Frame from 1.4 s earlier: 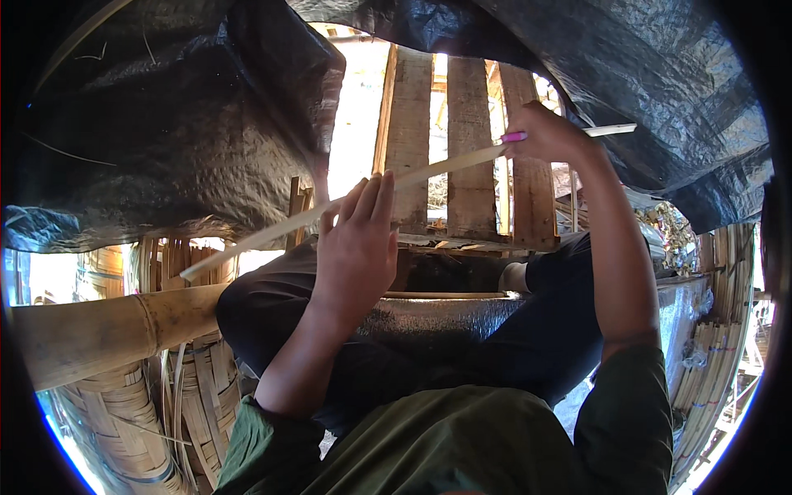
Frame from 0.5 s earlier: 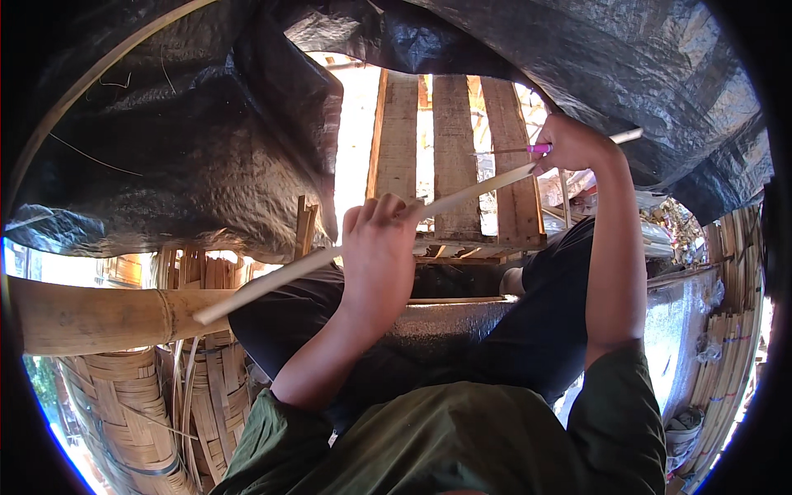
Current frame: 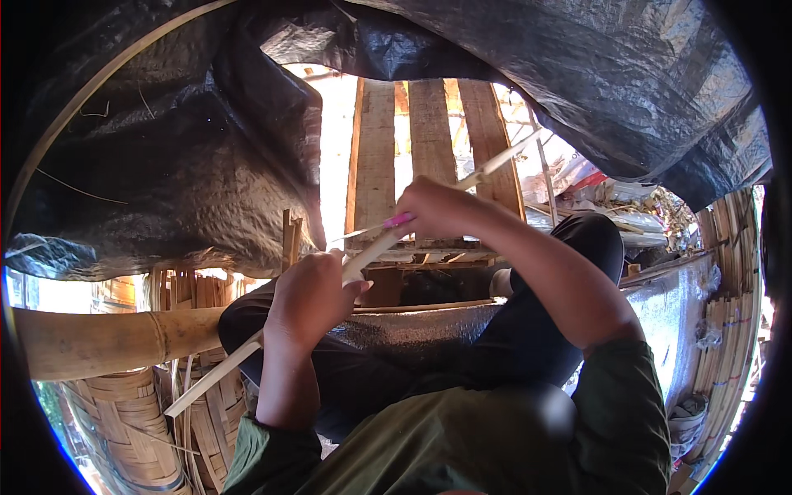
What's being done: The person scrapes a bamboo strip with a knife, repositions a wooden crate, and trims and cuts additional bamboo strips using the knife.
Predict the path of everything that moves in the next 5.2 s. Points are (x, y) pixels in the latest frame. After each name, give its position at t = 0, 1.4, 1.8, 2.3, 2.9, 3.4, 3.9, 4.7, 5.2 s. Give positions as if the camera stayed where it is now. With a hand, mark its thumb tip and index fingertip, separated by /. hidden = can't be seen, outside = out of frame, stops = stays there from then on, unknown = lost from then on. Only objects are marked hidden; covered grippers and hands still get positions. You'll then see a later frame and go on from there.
knife with pink handle: (390, 223) (445, 157) (438, 170) (446, 163) (451, 172) (441, 181) (433, 183) (442, 171) (448, 157)
left hand: (354, 283)/(339, 272) (360, 249)/(350, 250) (359, 252)/(348, 253) (362, 252)/(353, 250) (363, 251)/(353, 250) (364, 252)/(354, 251) (368, 252)/(359, 245) stops
right hand: (404, 234)/(405, 227) (448, 156)/(464, 178) (440, 167)/(458, 193) (453, 159)/(471, 187) (455, 168)/(463, 186) (447, 177)/(454, 199) (443, 172)/(455, 200) (442, 179)/(450, 204) (445, 171)/(451, 195)

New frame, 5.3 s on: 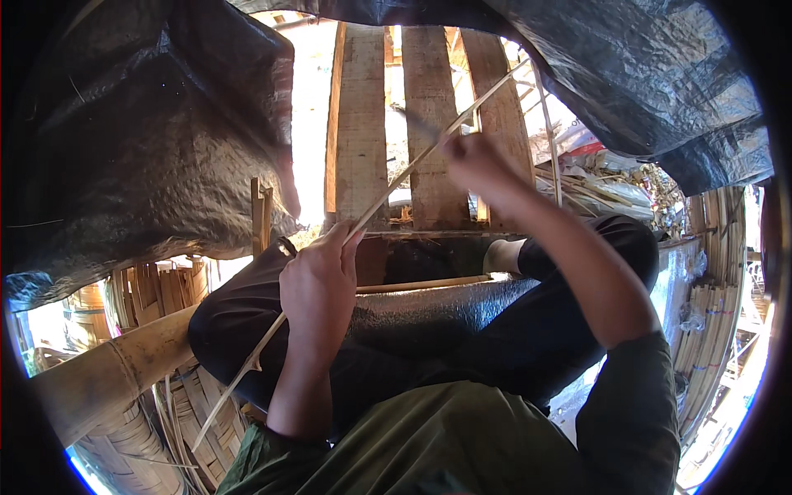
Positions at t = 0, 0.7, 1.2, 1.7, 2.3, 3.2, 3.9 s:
knife with pink handle: (439, 136) (430, 146) (416, 160) (442, 128) (450, 129) (452, 122) (416, 166)
right hand: (447, 135)/(455, 165) (437, 135)/(454, 170) (432, 144)/(448, 180) (442, 132)/(456, 168) (441, 133)/(452, 167) (451, 127)/(462, 163) (427, 162)/(436, 199)

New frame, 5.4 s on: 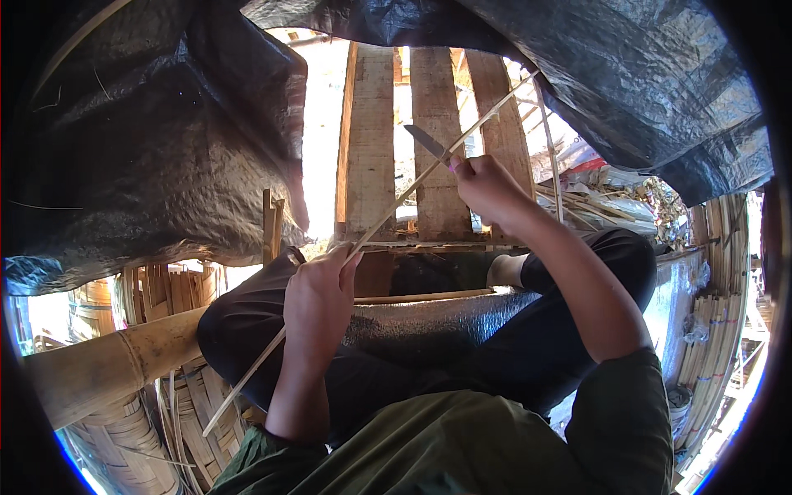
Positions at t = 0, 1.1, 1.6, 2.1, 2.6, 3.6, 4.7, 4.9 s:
long thin bamboo strip: (366, 238) (370, 239) (368, 240) (363, 240) (371, 240) (370, 240) (366, 245) (357, 255)
knife with pink handle: (447, 157) (434, 176) (442, 152) (435, 153) (419, 184) (415, 184) (453, 146) (464, 128)
left hand: (354, 256)/(349, 252) (357, 257)/(353, 248) (358, 260)/(354, 251) (357, 257)/(353, 252) (361, 256)/(356, 248) (361, 256)/(356, 251) (356, 266)/(345, 269) (349, 282)/(335, 288)
right hand: (457, 154)/(467, 182) (445, 164)/(452, 196) (446, 151)/(457, 183) (445, 155)/(455, 186) (425, 173)/(438, 207) (414, 179)/(431, 208) (445, 155)/(457, 168) (456, 157)/(459, 139)

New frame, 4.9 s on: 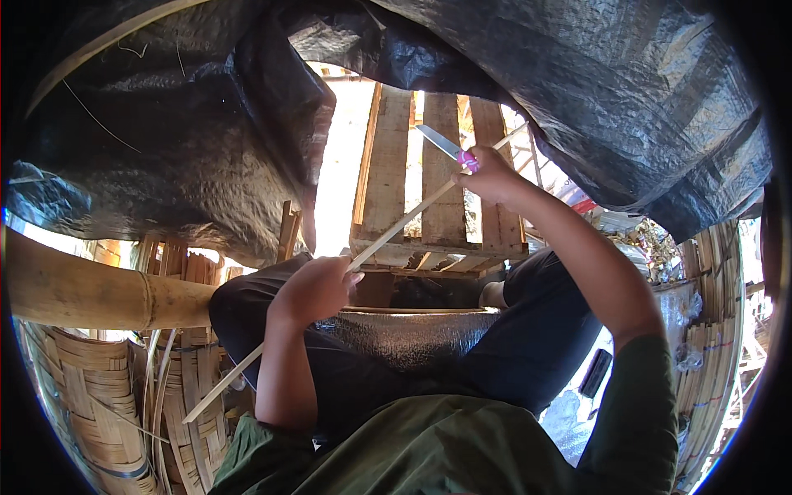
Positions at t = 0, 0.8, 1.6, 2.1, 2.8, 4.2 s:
long thin bamboo strip: (366, 254) (379, 249) (360, 263) (387, 254) (398, 245) (394, 248)
knife with pink handle: (462, 157) (418, 195) (418, 188) (421, 184) (459, 161) (447, 174)
left hand: (357, 274)/(343, 281) (363, 263)/(356, 252) (354, 279)/(345, 268) (383, 266)/(375, 281) (388, 271)/(379, 273) (385, 268)/(377, 269)
right hand: (455, 180)/(458, 167) (433, 198)/(427, 196) (430, 197)/(431, 189) (435, 194)/(433, 186) (467, 160)/(477, 174) (454, 166)/(467, 189)

